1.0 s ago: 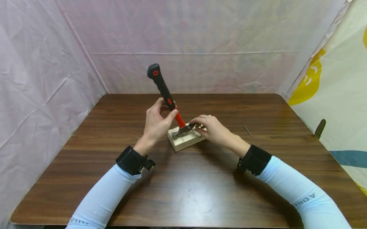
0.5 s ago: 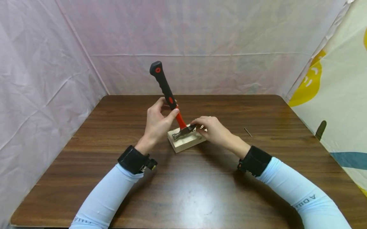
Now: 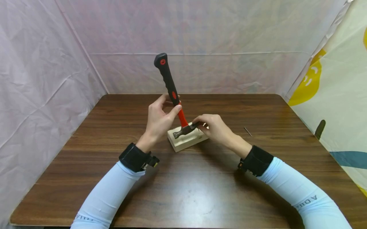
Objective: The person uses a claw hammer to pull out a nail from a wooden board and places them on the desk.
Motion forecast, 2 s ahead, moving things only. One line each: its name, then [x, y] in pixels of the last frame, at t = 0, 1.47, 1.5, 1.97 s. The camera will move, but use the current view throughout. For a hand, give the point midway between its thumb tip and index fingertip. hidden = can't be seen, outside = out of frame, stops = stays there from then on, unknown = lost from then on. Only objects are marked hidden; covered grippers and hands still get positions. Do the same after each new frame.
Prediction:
metal nail: [198, 128] [214, 118] [215, 119] hidden
right hand: [194, 125] [213, 121] [214, 121] [226, 126]

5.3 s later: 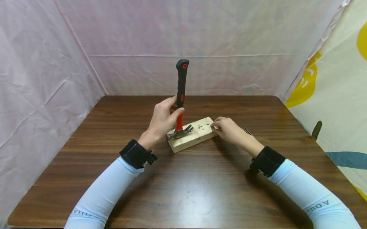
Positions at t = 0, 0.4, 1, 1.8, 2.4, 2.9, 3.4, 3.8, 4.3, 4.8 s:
red and black claw hammer: [180, 104] [181, 105] [182, 105] [185, 106] [190, 105] [191, 104] [194, 103] [195, 102] [192, 102] [189, 103]
left hand: [183, 103] [183, 103] [184, 104] [187, 104] [192, 102] [194, 101] [197, 101] [197, 101] [193, 103] [190, 104]
right hand: [209, 129] [208, 129] [205, 130] [203, 132] stops

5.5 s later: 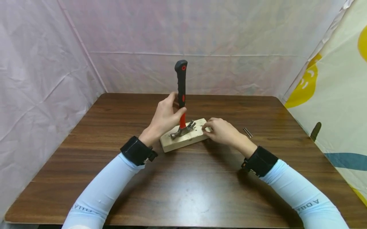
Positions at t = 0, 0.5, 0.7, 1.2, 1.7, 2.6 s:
red and black claw hammer: [182, 103] [182, 103] [181, 103] [177, 103] [176, 104] [174, 101]
right hand: [201, 131] [202, 132] [202, 131] [202, 131] [202, 130] [198, 124]

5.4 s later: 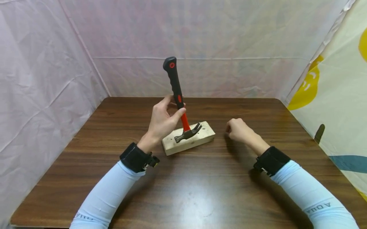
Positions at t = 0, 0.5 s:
right hand: [226, 132] [240, 133]

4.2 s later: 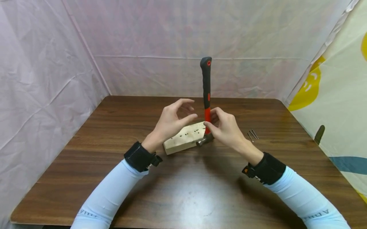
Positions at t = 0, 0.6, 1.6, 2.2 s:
red and black claw hammer: [207, 106] [224, 112] [226, 123] [224, 128]
left hand: [194, 109] [186, 119] [170, 119] [164, 117]
right hand: [204, 120] [222, 123] [228, 132] [226, 134]

